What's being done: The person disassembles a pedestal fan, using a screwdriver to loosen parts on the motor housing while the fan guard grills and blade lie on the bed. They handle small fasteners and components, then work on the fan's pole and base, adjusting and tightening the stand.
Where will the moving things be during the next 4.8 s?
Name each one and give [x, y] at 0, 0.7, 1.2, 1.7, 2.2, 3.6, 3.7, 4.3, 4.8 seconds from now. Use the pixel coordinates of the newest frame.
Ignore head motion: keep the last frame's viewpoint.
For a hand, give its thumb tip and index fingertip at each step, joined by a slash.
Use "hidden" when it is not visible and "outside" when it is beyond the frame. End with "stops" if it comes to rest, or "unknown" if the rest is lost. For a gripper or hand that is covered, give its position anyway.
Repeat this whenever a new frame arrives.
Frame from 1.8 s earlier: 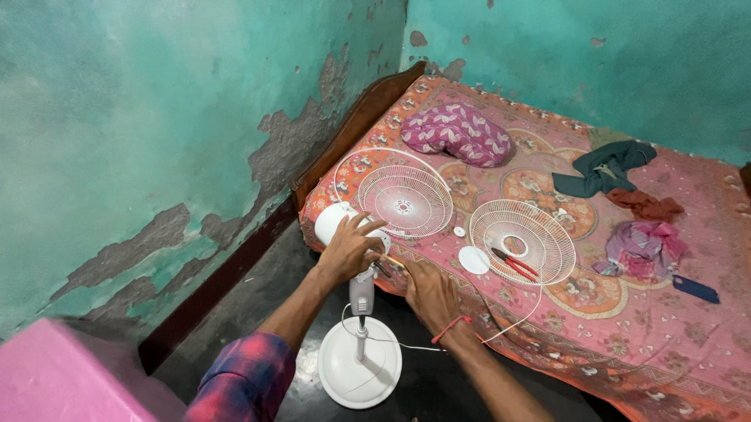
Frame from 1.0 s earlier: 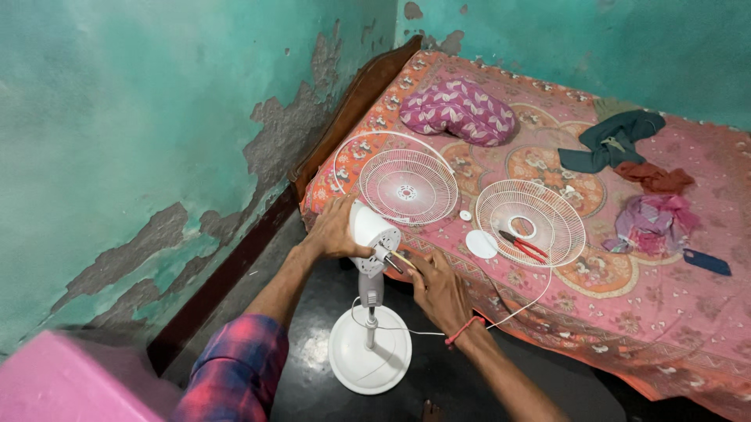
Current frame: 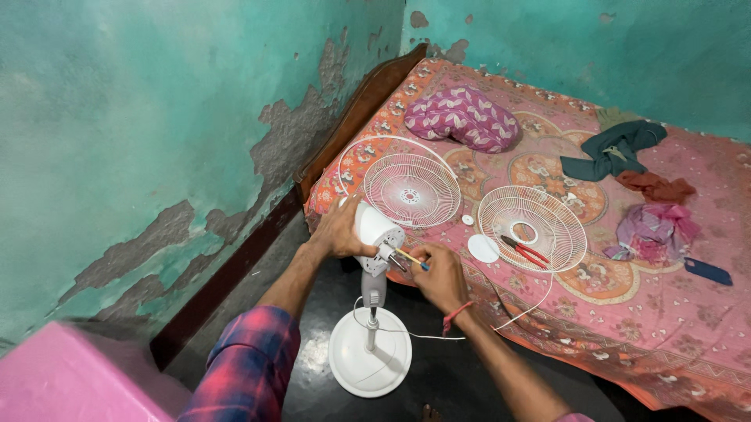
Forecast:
yellow screwdriver with blue end: [408, 257] [407, 258] [404, 257] [402, 256] [405, 258] [414, 236] [415, 234] [413, 235] [403, 238]
right hand: [416, 264]/[415, 254] [418, 268]/[415, 258] [409, 261]/[410, 257] [418, 271]/[414, 263] [410, 266]/[407, 271] [402, 242]/[406, 238] [403, 241]/[406, 239] [402, 245]/[402, 236] [395, 248]/[396, 239]

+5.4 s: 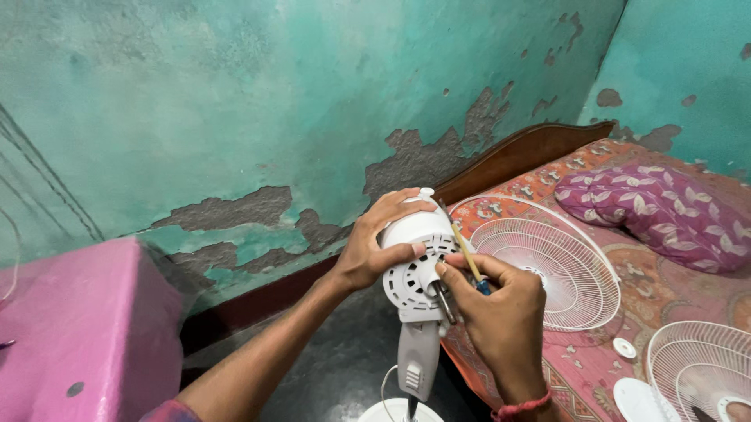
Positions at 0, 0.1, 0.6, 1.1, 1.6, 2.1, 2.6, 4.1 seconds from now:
yellow screwdriver with blue end: [468, 258] [467, 257] [466, 260] [458, 257] [461, 259] [469, 259] [468, 263] [470, 313]
left hand: [416, 254]/[428, 208] [418, 256]/[429, 209] [423, 260]/[430, 209] [423, 260]/[428, 209] [425, 261]/[431, 211] [423, 262]/[430, 212] [434, 282]/[451, 234] [429, 286]/[453, 241]
right hand: [442, 269]/[451, 260] [441, 271]/[448, 264] [440, 271]/[447, 263] [442, 268]/[449, 260] [445, 270]/[452, 261] [444, 272]/[448, 263] [449, 279]/[450, 273] [494, 342]/[496, 325]

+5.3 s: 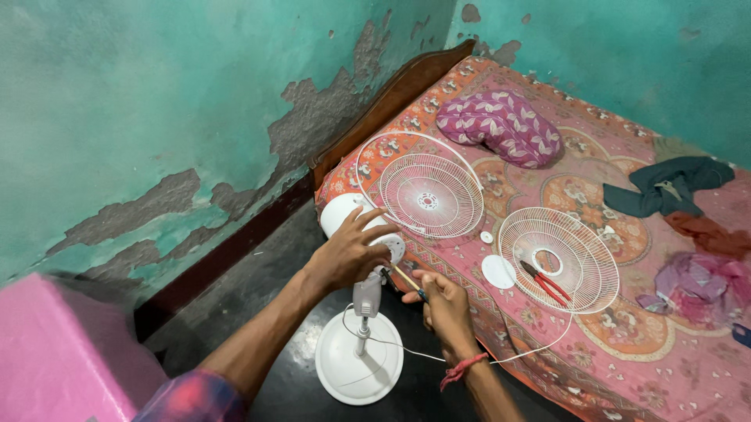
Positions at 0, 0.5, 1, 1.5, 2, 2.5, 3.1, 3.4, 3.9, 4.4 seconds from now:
yellow screwdriver with blue end: [406, 278] [405, 277] [406, 281] [407, 281] [409, 284] [410, 289] [406, 283] [407, 276] [400, 273] [425, 280]
left hand: [384, 266]/[384, 260] [374, 273]/[385, 260] [383, 267]/[394, 253] [384, 265]/[390, 258] [382, 266]/[389, 259] [384, 266]/[389, 260] [384, 272]/[393, 261] [388, 270]/[397, 259] [365, 272]/[387, 219] [366, 289]/[364, 221]
right hand: [426, 275]/[412, 273] [426, 287]/[430, 305] [424, 298]/[422, 298] [419, 293]/[422, 287] [417, 298]/[421, 285] [419, 300]/[424, 290] [421, 305]/[422, 279] [426, 292]/[423, 281] [412, 288]/[409, 292] [436, 297]/[438, 294]

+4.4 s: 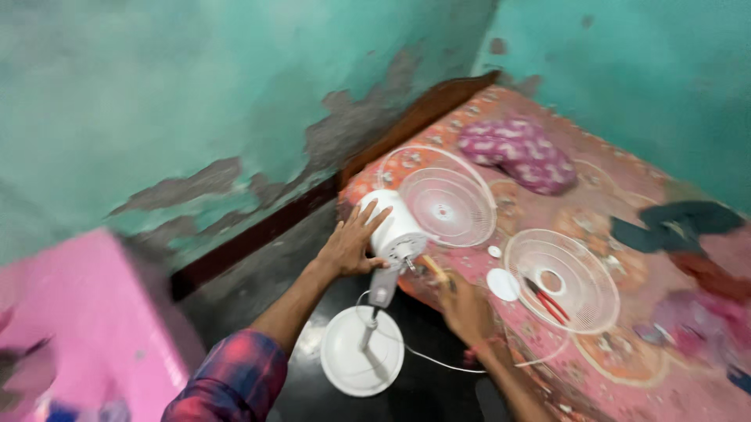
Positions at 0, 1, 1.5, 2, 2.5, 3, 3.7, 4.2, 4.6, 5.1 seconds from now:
yellow screwdriver with blue end: [434, 268] [301, 346] [326, 358] [324, 390] [293, 390] [399, 337] [438, 265] [430, 255] [431, 242] [446, 230]
white pedestal fan: [388, 264] [384, 272] [384, 272] [384, 272] [384, 272] [384, 272] [387, 263] [388, 259] [385, 243] [394, 233]
small metal screw: hidden hidden outside outside outside [352, 346] [411, 261] [407, 252] [408, 238] [420, 227]
left hand: [382, 270]/[387, 211] outside outside outside outside [339, 354]/[339, 348] [381, 260]/[397, 216] [371, 250]/[401, 210] [375, 230]/[395, 192] [385, 217]/[397, 182]
right hand: [442, 283]/[444, 283] [306, 365]/[303, 363] [331, 377]/[326, 373] [326, 412]/[322, 406] [265, 412]/[272, 401] [363, 346]/[361, 341] [411, 268]/[415, 263] [408, 255]/[411, 252] [408, 243]/[412, 238] [423, 234]/[425, 230]

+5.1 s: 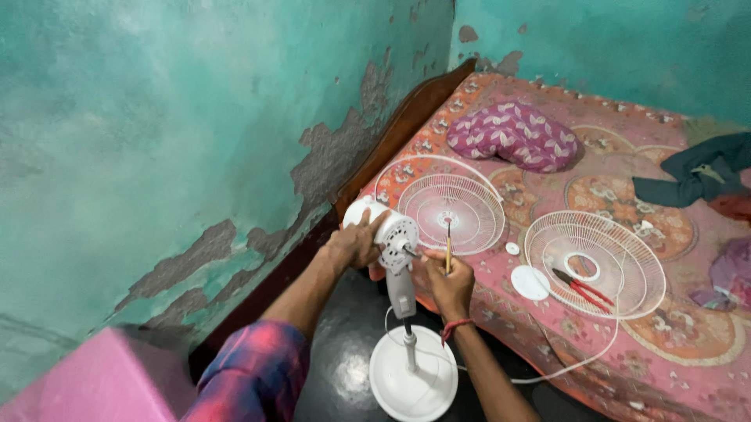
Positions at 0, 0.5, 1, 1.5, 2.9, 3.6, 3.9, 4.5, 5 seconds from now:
yellow screwdriver with blue end: [448, 251] [448, 253] [413, 252] [409, 253] [417, 256] [408, 260] [409, 263] [407, 264] [413, 270]
white pedestal fan: [395, 264] [377, 274] [374, 280] [378, 282] [375, 280] stops
small metal screw: [420, 253] [424, 263] [391, 257] [387, 259] hidden hidden hidden hidden hidden
left hand: [382, 251]/[386, 210] [353, 255]/[368, 216] [358, 256]/[365, 222] [362, 260]/[372, 224] [386, 264]/[398, 239] [372, 267]/[388, 246] [379, 269]/[391, 246] stops
right hand: [424, 261]/[427, 255] [427, 264]/[430, 258] [392, 261]/[396, 256] [389, 261]/[393, 259] [398, 263]/[394, 257] [385, 263]/[388, 257] [387, 263]/[388, 262] [384, 266]/[385, 269] [411, 279]/[404, 282]

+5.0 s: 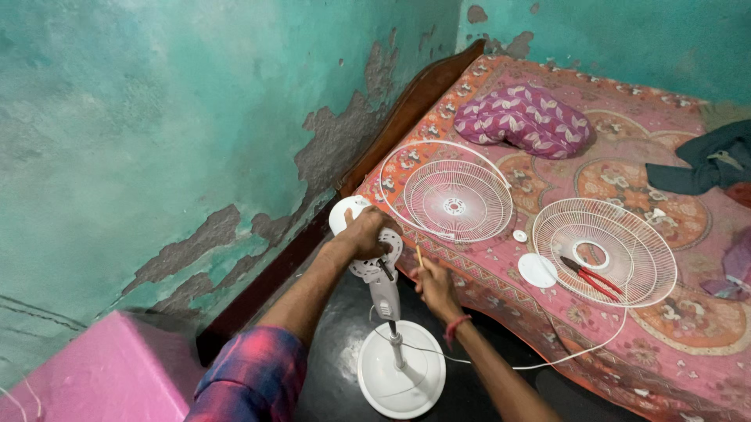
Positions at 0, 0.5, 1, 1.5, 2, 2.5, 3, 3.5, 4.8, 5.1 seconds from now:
yellow screwdriver with blue end: [419, 257] [412, 270] [407, 268] [413, 267] [418, 275] [411, 263] [412, 267] [401, 261] [410, 260] [410, 261]
left hand: [384, 253]/[397, 235] [387, 253]/[400, 235] [382, 253]/[399, 236] [393, 262]/[407, 253] [393, 254]/[399, 258] [383, 262]/[406, 250] [382, 228]/[408, 217] [377, 223]/[384, 221] [385, 224]/[396, 220] [385, 225]/[391, 220]
right hand: [417, 265]/[410, 269] [418, 279]/[416, 267] [412, 275]/[408, 264] [413, 266]/[416, 272] [414, 270]/[413, 272] [430, 269]/[431, 275] [420, 281]/[427, 274] [416, 268]/[413, 274] [430, 283]/[424, 269] [429, 266]/[423, 258]

